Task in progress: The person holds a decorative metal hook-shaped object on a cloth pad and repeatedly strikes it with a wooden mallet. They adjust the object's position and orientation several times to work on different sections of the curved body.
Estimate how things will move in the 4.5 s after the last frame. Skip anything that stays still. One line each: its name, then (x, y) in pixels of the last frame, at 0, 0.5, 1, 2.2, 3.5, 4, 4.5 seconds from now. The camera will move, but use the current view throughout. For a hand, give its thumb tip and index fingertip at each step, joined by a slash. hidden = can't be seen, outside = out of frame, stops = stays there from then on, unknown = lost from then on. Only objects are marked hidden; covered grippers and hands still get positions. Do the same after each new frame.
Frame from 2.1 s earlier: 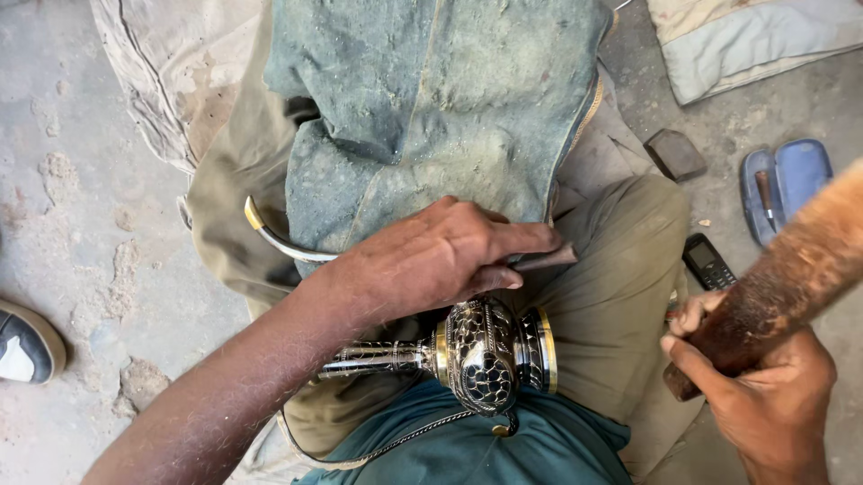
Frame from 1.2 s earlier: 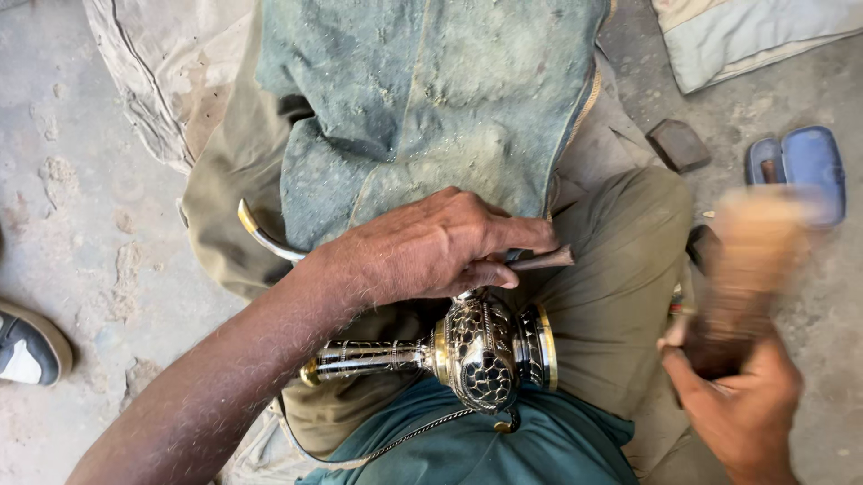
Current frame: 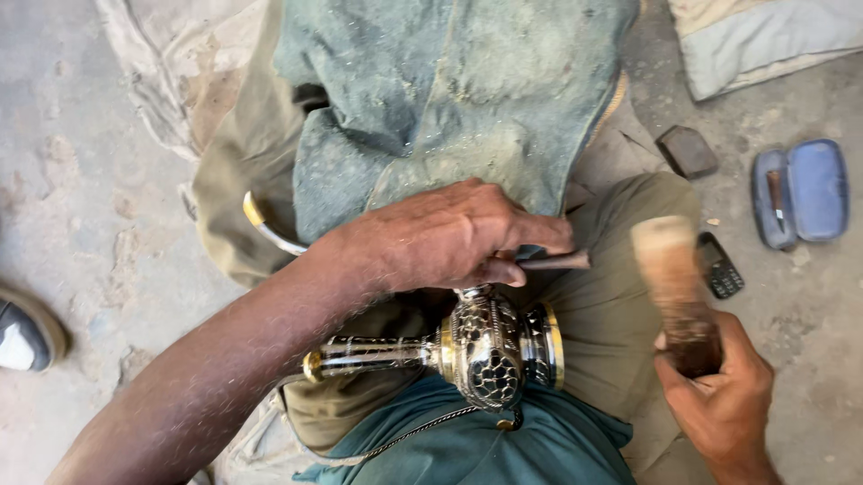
wooden mallet stick: (678, 296) (668, 297) (729, 306) (782, 348) (746, 390) (746, 334) (662, 317)
small metal chisel: (547, 263) (548, 264) (549, 268) (553, 276) (456, 158) (458, 236) (475, 264)
left hand: (532, 290)/(593, 244) (525, 289)/(579, 246) (527, 295)/(582, 252) (523, 298)/(574, 269) (462, 204)/(462, 175) (457, 269)/(479, 221) (450, 281)/(490, 238)
right hand: (657, 359)/(673, 322) (658, 354)/(683, 323) (659, 344)/(690, 324) (670, 346)/(693, 339) (689, 366)/(725, 347) (670, 373)/(702, 327) (640, 390)/(684, 353)

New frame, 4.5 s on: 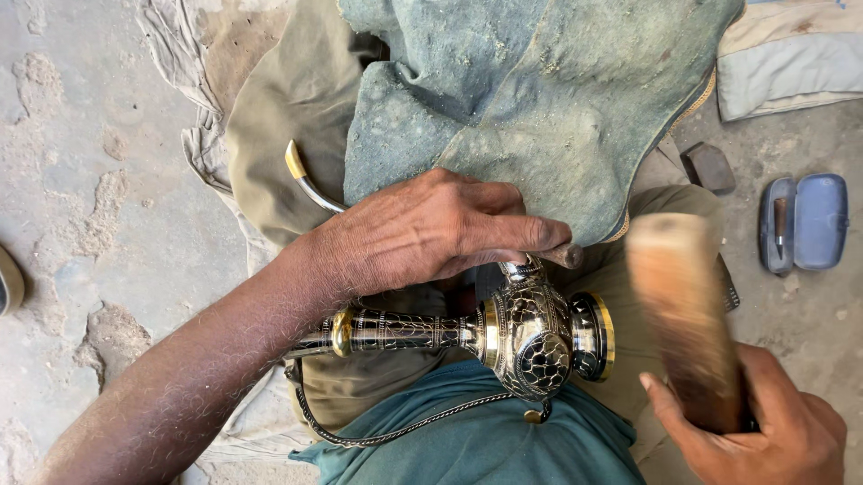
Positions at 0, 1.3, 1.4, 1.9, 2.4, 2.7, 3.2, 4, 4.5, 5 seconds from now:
wooden mallet stick: (685, 323) (778, 341) (673, 325) (790, 383) (743, 302) (758, 315) (653, 310) (796, 300) (793, 282) (854, 318)
small metal chisel: (550, 252) (558, 252) (557, 254) (555, 248) (539, 230) (542, 240) (544, 237) (575, 238) (587, 256) (592, 257)
left hand: (523, 267)/(568, 227) (529, 262)/(589, 242) (541, 271)/(575, 240) (505, 252)/(580, 241) (504, 259)/(560, 216) (528, 257)/(583, 226) (495, 241)/(572, 218) (573, 269)/(602, 213) (567, 280)/(608, 233) (571, 282)/(609, 239)
right hand: (656, 391)/(704, 359) (672, 374)/(703, 374) (662, 389)/(696, 360) (682, 376)/(708, 383) (669, 365)/(709, 337) (653, 357)/(697, 339) (635, 376)/(671, 348) (745, 363)/(770, 331) (752, 346)/(780, 306) (746, 334)/(773, 302)

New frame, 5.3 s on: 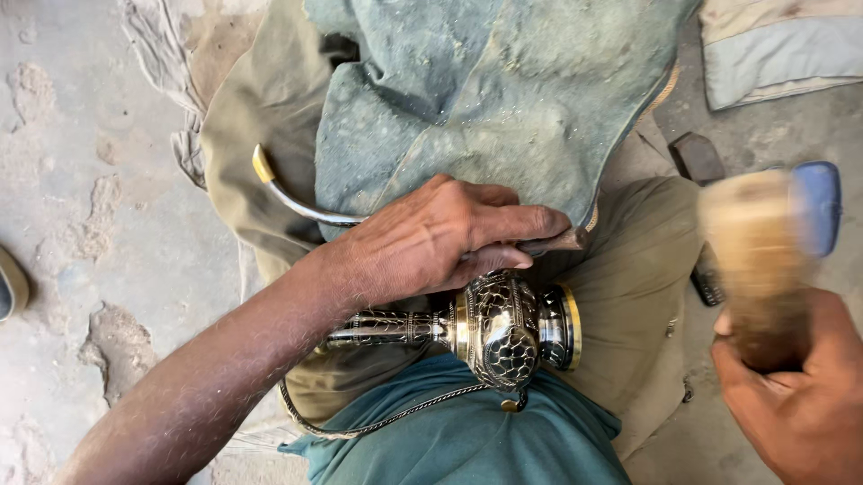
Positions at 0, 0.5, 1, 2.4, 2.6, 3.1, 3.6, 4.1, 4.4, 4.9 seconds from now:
wooden mallet stick: (762, 272) (680, 284) (801, 310) (671, 298) (785, 354) (798, 349) (776, 320) (747, 301) (686, 284) (795, 274)
small metal chisel: (542, 245) (542, 249) (546, 251) (558, 254) (558, 253) (559, 256) (534, 231) (519, 246) stops
left hand: (529, 268)/(567, 223) (536, 270)/(583, 226) (536, 272)/(581, 237) (534, 282)/(579, 239) (545, 271)/(599, 235) (545, 280)/(602, 240) (520, 259)/(556, 207) (498, 271)/(531, 225) (493, 269)/(522, 231) (494, 269)/(522, 232)
right hand: (712, 333)/(741, 300) (713, 350)/(727, 298) (711, 341)/(738, 322) (692, 347)/(722, 326) (707, 335)/(733, 336) (706, 339)/(734, 336) (681, 335)/(703, 321) (752, 342)/(763, 312) (761, 332)/(763, 289) (753, 324)/(762, 270)

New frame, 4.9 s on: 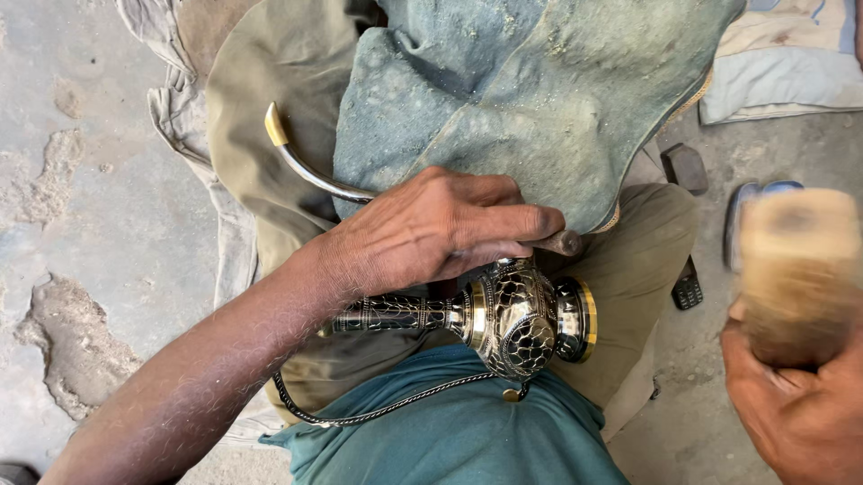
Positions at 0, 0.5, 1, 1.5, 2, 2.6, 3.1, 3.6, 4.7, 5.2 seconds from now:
wooden mallet stick: (798, 280) (721, 280) (692, 281) (823, 282) (698, 264) (696, 267) (850, 263) (722, 267) (701, 275) (798, 276)
small metal chisel: (550, 241) (551, 239) (548, 235) (555, 236) (553, 232) (551, 228) (558, 228) (557, 230) (562, 230) (567, 230)
left hand: (524, 259)/(558, 223) (525, 256)/(558, 219) (534, 257)/(577, 220) (528, 258)/(578, 220) (533, 256)/(572, 213) (537, 254)/(589, 210) (536, 253)/(586, 210) (536, 254)/(594, 214) (534, 252)/(597, 213) (544, 250)/(609, 210)
right hand: (754, 325)/(769, 274) (739, 320)/(750, 292) (731, 321)/(747, 298) (742, 316)/(762, 300) (741, 309)/(773, 295) (731, 304)/(764, 288) (731, 299)/(770, 282) (725, 308)/(766, 294) (724, 311)/(744, 302) (702, 299)/(739, 295)

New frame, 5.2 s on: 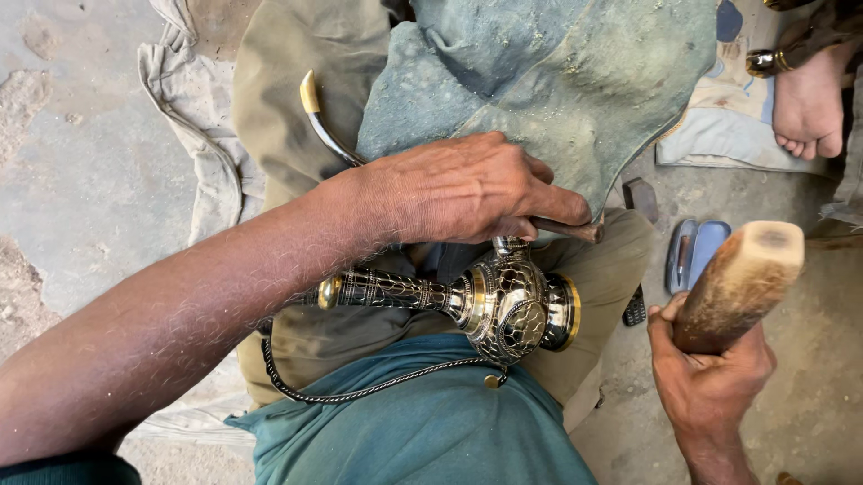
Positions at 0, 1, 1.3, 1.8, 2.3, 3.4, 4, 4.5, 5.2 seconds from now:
wooden mallet stick: (735, 288) (749, 293) (667, 312) (751, 381) (677, 322) (649, 319) (654, 320) (749, 340) (744, 340)
small metal chisel: (564, 229) (569, 228) (559, 208) (561, 246) (562, 253) stops
left hand: (542, 245)/(600, 215) (532, 235)/(576, 208) (553, 235)/(585, 194) (538, 263)/(568, 231) (537, 274)/(590, 250) (543, 268)/(595, 243) (541, 260)/(591, 246) (555, 267)/(615, 244) (539, 263)/(586, 244)
right hand: (659, 305)/(689, 302) (653, 311)/(684, 300) (629, 317)/(639, 296) (655, 369)/(688, 352) (650, 364)/(699, 346) (631, 358)/(666, 347) (632, 361)/(666, 351) (641, 364)/(672, 359) (637, 355)/(673, 353)

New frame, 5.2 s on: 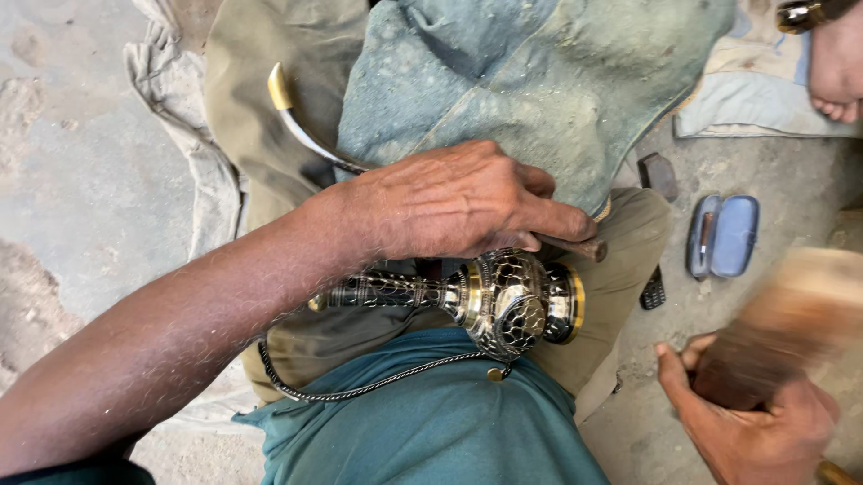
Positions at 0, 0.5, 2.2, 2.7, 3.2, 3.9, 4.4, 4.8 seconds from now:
wooden mallet stick: (775, 330) (775, 387) hidden hidden hidden hidden hidden (693, 306)
small metal chisel: (569, 245) (563, 218) hidden hidden (229, 311) (227, 292) (493, 141) (569, 186)
engraved metal ewer with curved spout: (498, 299) (498, 299) (498, 299) (479, 274) (467, 276) (483, 288) stops
left hand: (541, 255)/(593, 232) (549, 242)/(586, 198) (362, 277)/(382, 256) (251, 266)/(209, 245) (263, 294)/(240, 279) (232, 291)/(254, 259) (496, 198)/(478, 171) (556, 220)/(620, 179)
right hand: (655, 346)/(694, 344) (692, 361)/(716, 365) unknown

